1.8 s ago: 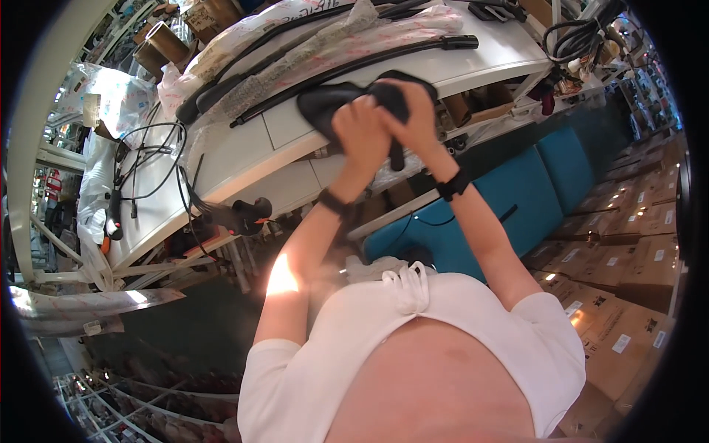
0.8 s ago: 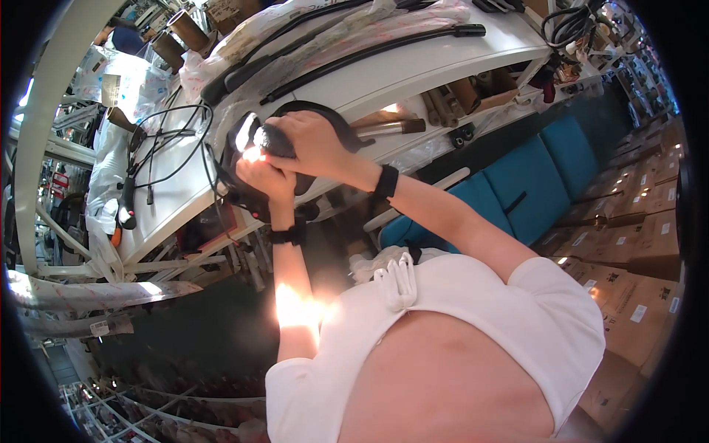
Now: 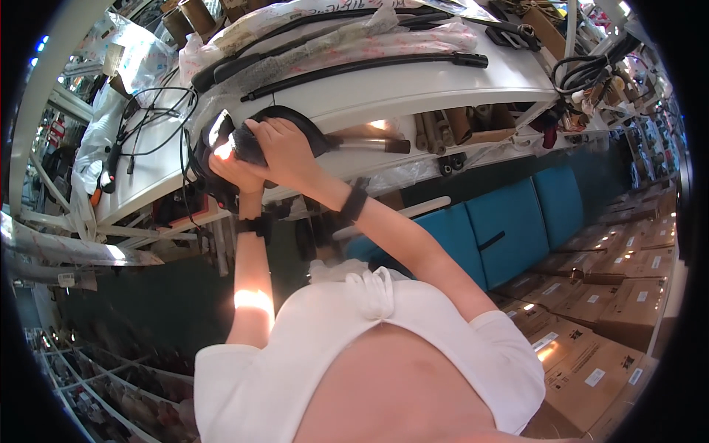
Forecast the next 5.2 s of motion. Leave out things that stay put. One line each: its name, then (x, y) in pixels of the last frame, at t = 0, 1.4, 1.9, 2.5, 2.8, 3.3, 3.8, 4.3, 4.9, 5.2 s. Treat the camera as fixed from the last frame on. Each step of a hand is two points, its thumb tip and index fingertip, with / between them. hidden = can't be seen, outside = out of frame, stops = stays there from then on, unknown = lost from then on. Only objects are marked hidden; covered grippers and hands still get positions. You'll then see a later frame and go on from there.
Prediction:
dark gray cleaning cloth: (255, 144) (270, 130) (322, 109) (419, 83) (402, 93) (400, 103) (393, 97) (388, 91) (390, 90) (320, 114)
left hand: (252, 144)/(233, 139) (272, 139)/(258, 128) (325, 121)/(317, 101) (418, 91)/(416, 71) (399, 98)/(400, 79) (399, 107)/(399, 86) (386, 111)/(386, 89) (390, 104)/(387, 79) (386, 106)/(386, 79) (312, 133)/(311, 109)
right hand: (241, 163)/(249, 122) (264, 150)/(273, 112) (322, 125)/(340, 93) (420, 83)/(436, 71) (403, 93)/(421, 81) (400, 102)/(420, 88) (396, 101)/(415, 86) (394, 98)/(411, 80) (393, 95)/(406, 76) (321, 120)/(333, 92)

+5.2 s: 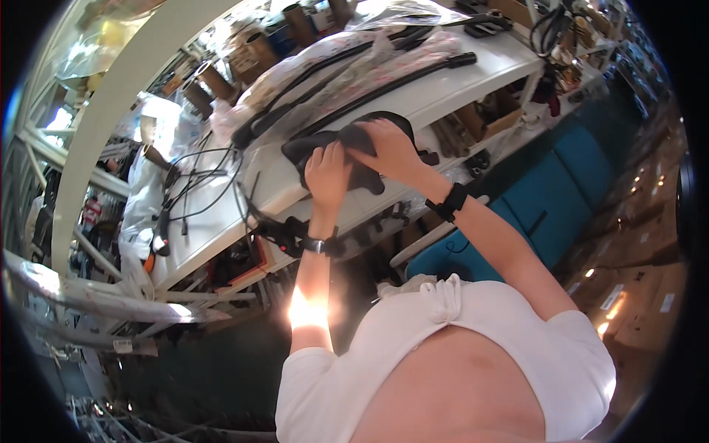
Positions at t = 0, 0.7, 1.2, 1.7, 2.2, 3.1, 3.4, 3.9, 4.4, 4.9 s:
dark gray cleaning cloth: (352, 147) (331, 162) (327, 149) (376, 127) (401, 117) (470, 83) (488, 75) (423, 124) (343, 172) (331, 176)
left hand: (349, 166)/(343, 145) (336, 180)/(320, 158) (339, 149)/(325, 139) (376, 139)/(370, 128) (401, 128)/(395, 116) (469, 90)/(465, 86) (488, 87)/(481, 73) (416, 137)/(417, 117) (338, 180)/(332, 165) (338, 181)/(325, 172)
right hand: (354, 151)/(357, 124) (337, 174)/(333, 144) (334, 144)/(336, 126) (382, 131)/(385, 113) (404, 124)/(411, 104) (478, 82)/(477, 69) (494, 81)/(498, 65) (426, 138)/(439, 105) (344, 187)/(345, 148) (335, 196)/(339, 155)

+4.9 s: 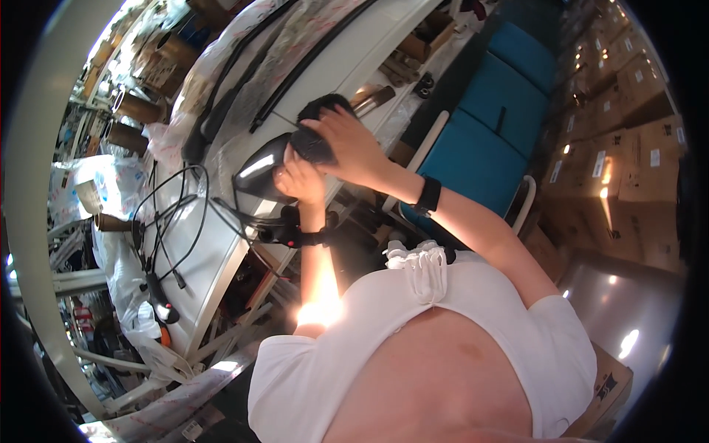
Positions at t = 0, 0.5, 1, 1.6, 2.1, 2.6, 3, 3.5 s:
dark gray cleaning cloth: (304, 147) (314, 181) (342, 284) (206, 274) (203, 267) (204, 257) (220, 278) (213, 299)
left hand: (311, 150)/(294, 146) (327, 194)/(316, 171) (334, 301)/(320, 284) (219, 284)/(201, 279) (220, 282)/(193, 281) (226, 267)/(192, 268) (309, 316)/(275, 296) (214, 338)/(198, 335)
right hand: (317, 165)/(306, 122) (358, 223)/(355, 211) (352, 299)/(349, 284) (222, 288)/(208, 267) (210, 275)/(194, 248) (210, 267)/(198, 238) (201, 265)/(194, 246) (203, 299)/(188, 278)

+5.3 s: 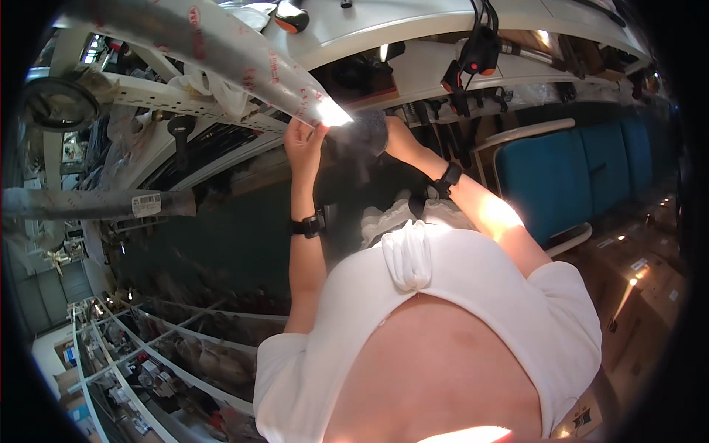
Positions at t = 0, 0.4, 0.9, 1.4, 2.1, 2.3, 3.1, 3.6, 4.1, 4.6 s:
dark gray cleaning cloth: (363, 133) (386, 136) (363, 133) (369, 125) (381, 139) (388, 137) (379, 134) (376, 138) (390, 147) (362, 172)
left hand: (324, 122)/(314, 106) (317, 120)/(309, 109) (322, 123)/(316, 116) (326, 120)/(317, 110) (344, 112)/(333, 106) (354, 106)/(336, 98) (348, 112)/(343, 111) (349, 118)/(346, 116) (366, 117)/(357, 113) (364, 188)/(359, 166)
right hand: (362, 138)/(356, 126) (395, 141)/(391, 130) (362, 133)/(355, 119) (365, 127)/(361, 112) (385, 140)/(383, 121) (389, 136)/(391, 117) (382, 140)/(379, 117) (378, 144)/(374, 120) (397, 152)/(387, 131) (366, 171)/(357, 155)

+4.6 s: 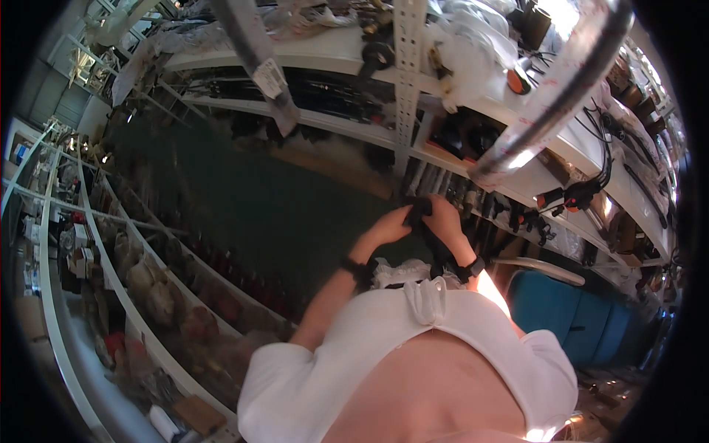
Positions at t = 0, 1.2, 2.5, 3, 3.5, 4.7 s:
dark gray cleaning cloth: (421, 216) (300, 125) (313, 113) (311, 114) (306, 121) (268, 151)
left hand: (413, 230)/(421, 210) (289, 111)/(290, 107) (323, 100)/(333, 93) (333, 106)/(335, 96) (333, 109)/(324, 85) (256, 139)/(258, 134)
right hand: (425, 217)/(427, 200) (308, 126)/(310, 111) (310, 106)/(321, 102) (301, 97)/(313, 100) (308, 111)/(316, 109) (281, 154)/(286, 151)

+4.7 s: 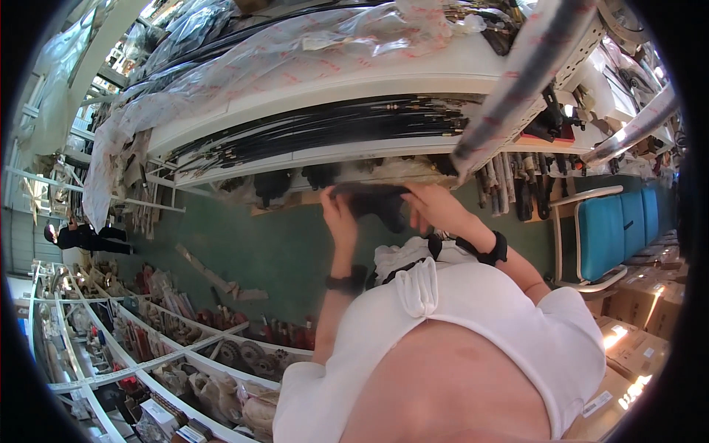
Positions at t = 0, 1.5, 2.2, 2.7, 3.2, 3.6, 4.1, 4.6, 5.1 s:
dark gray cleaning cloth: (372, 203) (219, 139) (178, 140) (214, 145) (218, 224) (187, 249) (149, 274) (122, 254) (142, 212)
left hand: (340, 194)/(338, 186) (222, 144)/(212, 134) (175, 138)/(173, 129) (220, 151)/(205, 132) (225, 230)/(206, 214) (189, 247)/(182, 237) (156, 275)/(154, 272) (121, 252)/(113, 256) (137, 222)/(132, 209)
right hand: (408, 200)/(402, 195) (226, 154)/(218, 126) (176, 153)/(182, 122) (224, 165)/(217, 138) (223, 247)/(212, 226) (183, 260)/(173, 236) (146, 275)/(140, 257) (137, 255)/(123, 242) (153, 233)/(153, 222)

